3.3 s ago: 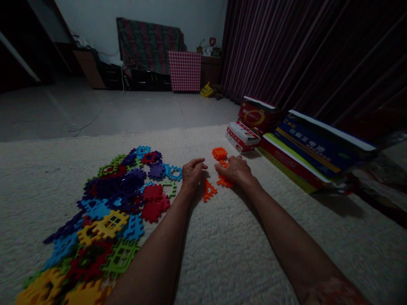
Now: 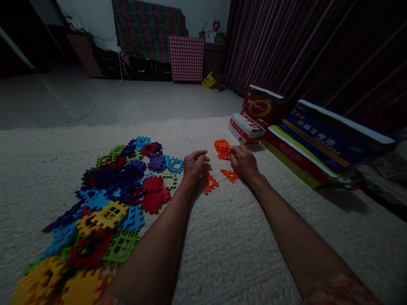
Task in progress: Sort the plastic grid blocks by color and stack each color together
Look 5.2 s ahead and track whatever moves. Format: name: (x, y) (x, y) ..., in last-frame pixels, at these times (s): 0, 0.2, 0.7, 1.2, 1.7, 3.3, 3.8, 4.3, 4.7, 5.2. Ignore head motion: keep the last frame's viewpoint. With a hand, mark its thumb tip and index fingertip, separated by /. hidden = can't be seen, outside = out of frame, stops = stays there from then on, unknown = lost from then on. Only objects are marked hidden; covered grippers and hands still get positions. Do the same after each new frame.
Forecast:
orange triangular grid block: (211, 182) (211, 182) (211, 182) (211, 182) (211, 182) (211, 182) (210, 183) (226, 176) (226, 173) (228, 153)
orange triangular grid block: (230, 175) (230, 175) (230, 175) (227, 174) (232, 170) hidden (226, 155) (226, 155) (226, 155) hidden
left hand: (205, 157)/(207, 152) (206, 157)/(208, 152) (204, 157)/(207, 152) (205, 157)/(207, 152) (205, 158)/(207, 152) (198, 153)/(197, 147) (199, 153)/(198, 148) stops
right hand: (233, 155)/(228, 151) (233, 154)/(228, 150) (233, 154)/(232, 155) (233, 181)/(231, 176) (233, 163)/(233, 163) (216, 174)/(210, 166) (214, 182)/(210, 183) (234, 175)/(226, 172) (222, 177)/(227, 170) (222, 158)/(229, 143)

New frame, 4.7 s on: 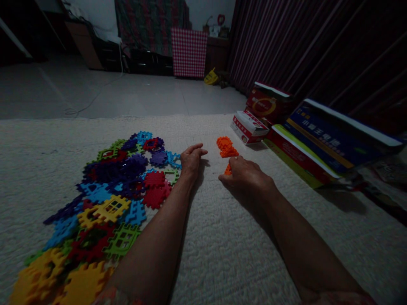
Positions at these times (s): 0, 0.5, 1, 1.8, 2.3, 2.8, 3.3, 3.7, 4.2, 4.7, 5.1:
orange triangular grid block: (228, 170) (231, 151) stops
left hand: (203, 151)/(203, 145) (204, 151)/(204, 145) (204, 152)/(204, 145) (204, 154)/(207, 146) (150, 158)/(157, 147) (155, 180)/(149, 169) (160, 183)/(160, 171) (138, 179)/(146, 165) (153, 193)/(157, 183) (43, 231)/(64, 209) (68, 270)/(54, 243)
right hand: (224, 174)/(229, 167) (224, 155)/(232, 141) (222, 158)/(231, 145) (218, 170)/(216, 161) (211, 180)/(208, 173) (184, 182)/(185, 171) (186, 183)/(181, 172) (182, 183)/(176, 175) (182, 184)/(173, 178) (154, 215)/(143, 206) (128, 231)/(138, 207)

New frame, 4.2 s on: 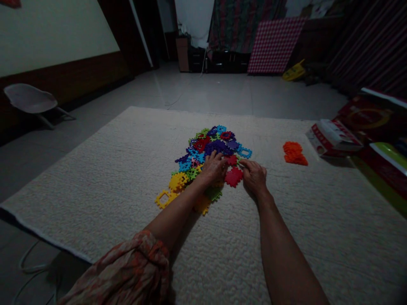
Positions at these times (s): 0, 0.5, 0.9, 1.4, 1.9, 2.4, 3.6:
solid yellow square block: (196, 195) (196, 195) (196, 195) (196, 195) (192, 196) (201, 192) (230, 192)
left hand: (227, 166)/(229, 161) (184, 163)/(190, 157) (185, 185)/(181, 171) (183, 183)/(182, 174) (184, 186)/(185, 174) (186, 186)/(184, 175) (233, 202)/(231, 183)
right hand: (245, 169)/(239, 163) (228, 177)/(222, 170) (211, 181)/(216, 171) (207, 191)/(210, 180) (190, 205)/(191, 191) (197, 199)/(202, 188) (243, 185)/(229, 182)

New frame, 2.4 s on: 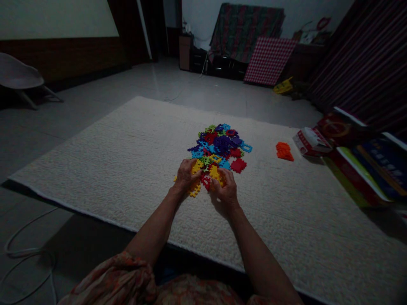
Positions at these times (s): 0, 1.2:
solid yellow square block: (216, 174) (239, 175)
left hand: (199, 170)/(198, 161) (242, 181)/(241, 167)
right hand: (213, 178)/(216, 171) (250, 169)/(238, 167)

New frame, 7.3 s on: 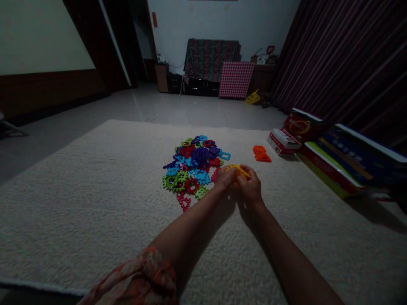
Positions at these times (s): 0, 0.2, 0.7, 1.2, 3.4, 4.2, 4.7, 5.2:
solid yellow square block: (240, 168) (240, 168) (240, 168) (240, 168) (245, 164) (268, 169) stops
yellow square frame block: (238, 170) (240, 175) (232, 176) (246, 171) stops
left hand: (234, 170)/(235, 168) (234, 167)/(236, 162) (224, 160)/(230, 154) (224, 159)/(226, 162) (233, 158)/(233, 152) (236, 159)/(236, 153) (237, 159)/(237, 154) (241, 158)/(240, 154)

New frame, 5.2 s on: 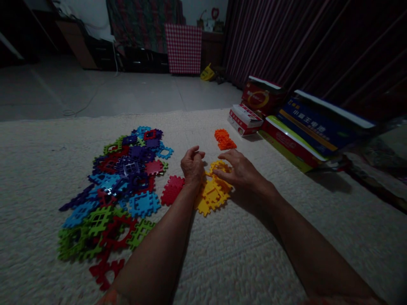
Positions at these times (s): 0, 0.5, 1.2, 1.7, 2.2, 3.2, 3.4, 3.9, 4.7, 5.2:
yellow cutout square block: (220, 169) (238, 154) (252, 158) (237, 155) (236, 158) (236, 158) (236, 158) hidden hidden hidden
yellow arch-hole square block: hidden (217, 168) (217, 168) (217, 168) (217, 168) (253, 160) (259, 159) (239, 153) (234, 156) (237, 157)
left hand: (200, 154)/(199, 147) (200, 155)/(200, 147) (200, 155)/(200, 147) (201, 156)/(201, 147) (200, 155)/(200, 147) (201, 155)/(200, 147) (201, 155)/(200, 147) (201, 155)/(200, 147) (201, 156)/(201, 147) (207, 170)/(210, 162)
right hand: (216, 170)/(216, 159) (234, 162)/(231, 152) (251, 162)/(251, 154) (233, 162)/(233, 153) (232, 163)/(226, 157) unknown

